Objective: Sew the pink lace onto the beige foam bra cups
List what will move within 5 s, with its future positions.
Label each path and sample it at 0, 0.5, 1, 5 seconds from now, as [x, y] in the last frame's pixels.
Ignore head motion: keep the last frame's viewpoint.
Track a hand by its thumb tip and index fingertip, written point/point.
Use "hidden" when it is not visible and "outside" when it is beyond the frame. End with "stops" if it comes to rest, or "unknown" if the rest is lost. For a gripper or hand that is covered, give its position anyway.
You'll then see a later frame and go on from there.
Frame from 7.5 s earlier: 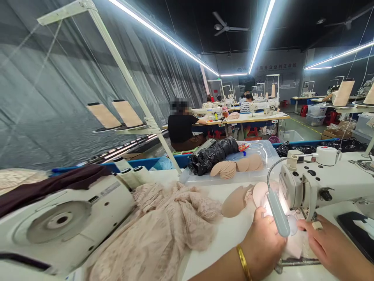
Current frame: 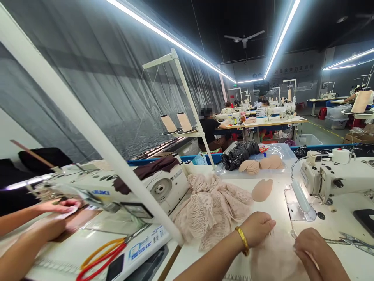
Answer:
pink lace piece: [278, 254] [278, 245] [280, 257] hidden
beige foam bra cup: [262, 190] [265, 187] [287, 245] [263, 192]
stack of beige foam cups: [250, 166] [250, 166] [250, 166] [243, 187]
left hand: [277, 220]/[267, 228] [265, 185]/[265, 187] [273, 239]/[271, 235] [239, 184]/[248, 177]
right hand: [298, 247]/[295, 252] [292, 220]/[289, 220] unknown

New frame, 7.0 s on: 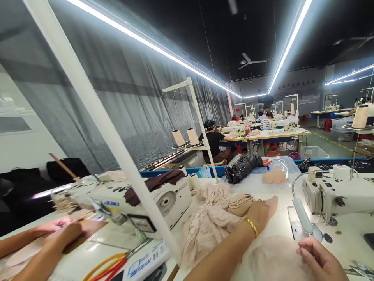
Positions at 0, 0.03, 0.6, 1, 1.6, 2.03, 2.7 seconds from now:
pink lace piece: [279, 261] [279, 261] [296, 276] outside [283, 231] [286, 230] [285, 228]
beige foam bra cup: [271, 206] [271, 206] [287, 268] outside [291, 241] [301, 242] [301, 245]
left hand: [275, 214]/[271, 211] [276, 213]/[272, 210] [281, 256]/[277, 261] outside/[292, 263] [291, 261]/[290, 259] [301, 250]/[296, 254] [309, 254]/[300, 250]
right hand: [301, 247]/[297, 249] [301, 247]/[297, 249] [304, 246]/[298, 242] [309, 262]/[305, 248] [309, 253]/[310, 265] [322, 253]/[315, 259] [322, 253]/[311, 257]

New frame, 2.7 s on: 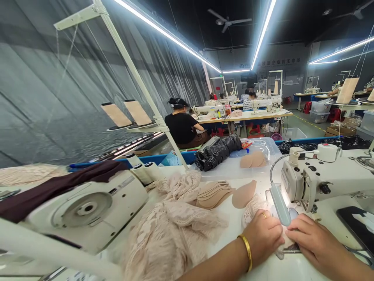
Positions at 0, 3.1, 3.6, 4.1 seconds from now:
pink lace piece: [262, 217] outside outside [298, 270]
beige foam bra cup: [277, 230] outside outside [300, 273]
left hand: [285, 240]/[276, 238] [272, 258]/[278, 249] [279, 256]/[281, 245] outside

